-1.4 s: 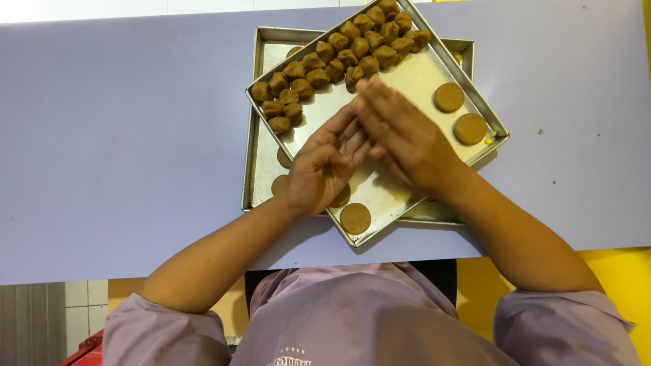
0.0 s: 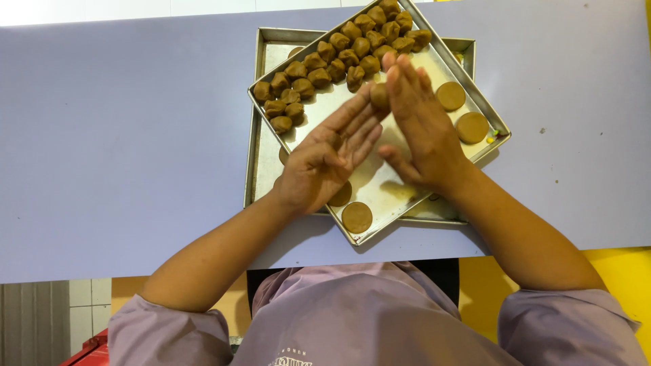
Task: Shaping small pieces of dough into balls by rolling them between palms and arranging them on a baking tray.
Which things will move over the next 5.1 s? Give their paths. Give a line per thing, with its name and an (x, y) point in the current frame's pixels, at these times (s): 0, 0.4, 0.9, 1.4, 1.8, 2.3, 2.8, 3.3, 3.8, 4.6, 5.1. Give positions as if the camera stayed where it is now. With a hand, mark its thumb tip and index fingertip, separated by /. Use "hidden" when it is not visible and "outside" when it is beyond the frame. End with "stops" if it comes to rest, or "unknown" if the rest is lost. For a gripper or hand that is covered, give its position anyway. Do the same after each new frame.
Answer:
smooth brown dough ball: (379, 97) (351, 107) (367, 96) (384, 84) (384, 85) (383, 86) (382, 88) (358, 99) (352, 110) (369, 102) (381, 96)
right hand: (375, 152)/(380, 89) (363, 177)/(355, 119) (369, 173)/(369, 100) (379, 151)/(388, 84) (364, 182)/(358, 120) (373, 163)/(378, 97) (379, 154)/(384, 87) (367, 168)/(365, 112) (358, 181)/(355, 123) (361, 172)/(363, 108) (374, 154)/(383, 90)

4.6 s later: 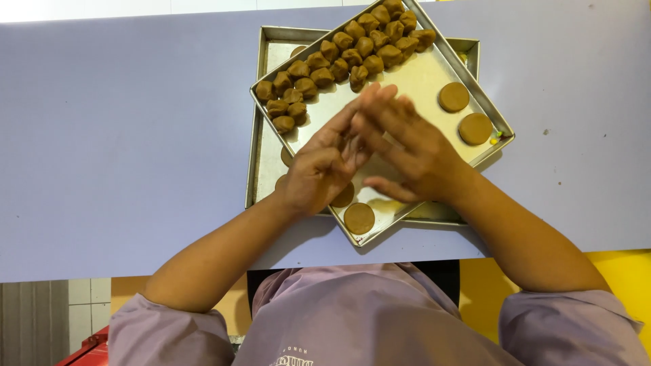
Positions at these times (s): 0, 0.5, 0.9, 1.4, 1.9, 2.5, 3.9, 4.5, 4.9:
smooth brown dough ball: (375, 104) (386, 98) (387, 95) (388, 91) (389, 86) (382, 121) (313, 167) stops
lumpy brown dough piece: (358, 76) (358, 76) (358, 76) (358, 76) (358, 76) (358, 76) (358, 76) (358, 76) (369, 93)
left hand: (348, 166)/(369, 87) (348, 166)/(371, 85) (346, 167)/(369, 80) (347, 169)/(372, 89) (342, 163)/(363, 78) (366, 137)/(389, 104) (261, 125)/(274, 102) (265, 122)/(279, 98) (280, 119)/(293, 98)
right hand: (365, 174)/(368, 110) (378, 156)/(388, 93) (362, 186)/(360, 125) (374, 171)/(380, 109) (383, 153)/(392, 88) (383, 135)/(397, 98) (335, 168)/(307, 143) (418, 86)/(384, 105) (361, 145)/(340, 118)

